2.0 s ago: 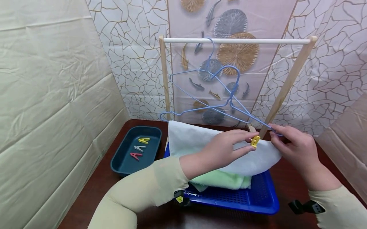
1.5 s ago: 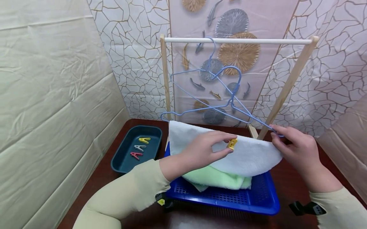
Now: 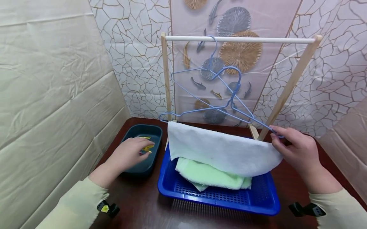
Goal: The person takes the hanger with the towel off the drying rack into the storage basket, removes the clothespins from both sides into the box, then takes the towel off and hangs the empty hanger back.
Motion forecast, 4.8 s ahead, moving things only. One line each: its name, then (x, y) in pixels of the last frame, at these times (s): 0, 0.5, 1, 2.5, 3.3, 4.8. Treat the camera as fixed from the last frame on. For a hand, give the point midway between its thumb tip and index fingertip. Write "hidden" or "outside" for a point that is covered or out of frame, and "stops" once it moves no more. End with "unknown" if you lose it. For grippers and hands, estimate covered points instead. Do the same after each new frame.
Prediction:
yellow clothespin: (147, 148) (137, 156) (138, 162) (134, 164) stops
left hand: (157, 149) (144, 157) (143, 163) (146, 153) (162, 137) (176, 141)

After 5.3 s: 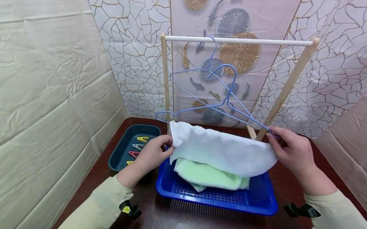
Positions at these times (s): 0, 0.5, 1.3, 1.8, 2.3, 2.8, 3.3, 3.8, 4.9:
left hand: (179, 146) (184, 154) (190, 163) (188, 163) (183, 152) (177, 131) (180, 130) (181, 136) (187, 149)

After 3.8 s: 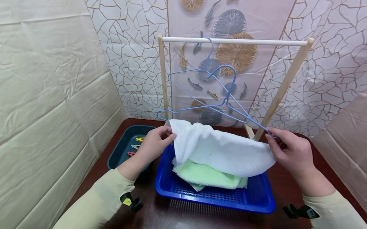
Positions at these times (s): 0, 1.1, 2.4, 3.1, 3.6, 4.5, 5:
left hand: (179, 135) (185, 149) (187, 162) (181, 156) (176, 139) (180, 126) (182, 124)

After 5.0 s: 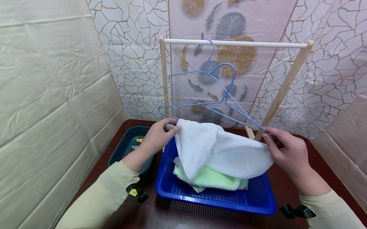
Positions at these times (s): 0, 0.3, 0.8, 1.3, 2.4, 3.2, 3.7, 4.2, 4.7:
left hand: (183, 125) (183, 128) (185, 140) (186, 151) (186, 151) (197, 132) (195, 136) (191, 140) (190, 140)

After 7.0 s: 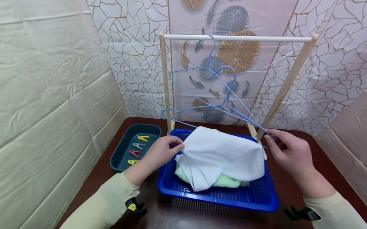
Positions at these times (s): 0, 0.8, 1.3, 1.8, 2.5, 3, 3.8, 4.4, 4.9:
white towel: (220, 156) (219, 155) (217, 155) (217, 155) (216, 160) (216, 167) stops
blue wire hanger: (224, 107) (224, 108) (222, 108) (223, 108) (227, 108) (227, 109) (241, 96) (300, 62) (293, 68)
left hand: (188, 145) (187, 144) (194, 134) (195, 136) (196, 148) (194, 152) (184, 135) (177, 122) (169, 103)
right hand: (269, 134) (269, 135) (267, 135) (267, 135) (270, 136) (269, 135) (288, 125) (342, 107) unknown

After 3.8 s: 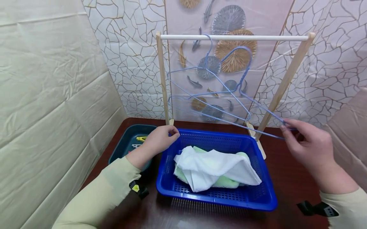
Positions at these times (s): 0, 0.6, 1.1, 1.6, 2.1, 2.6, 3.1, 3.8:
blue wire hanger: (238, 95) (297, 61) (290, 67) (284, 72) (269, 68) (259, 68) (251, 74) (250, 74)
left hand: (183, 135) (176, 122) (167, 104) (169, 91) stops
right hand: (286, 124) (339, 106) unknown

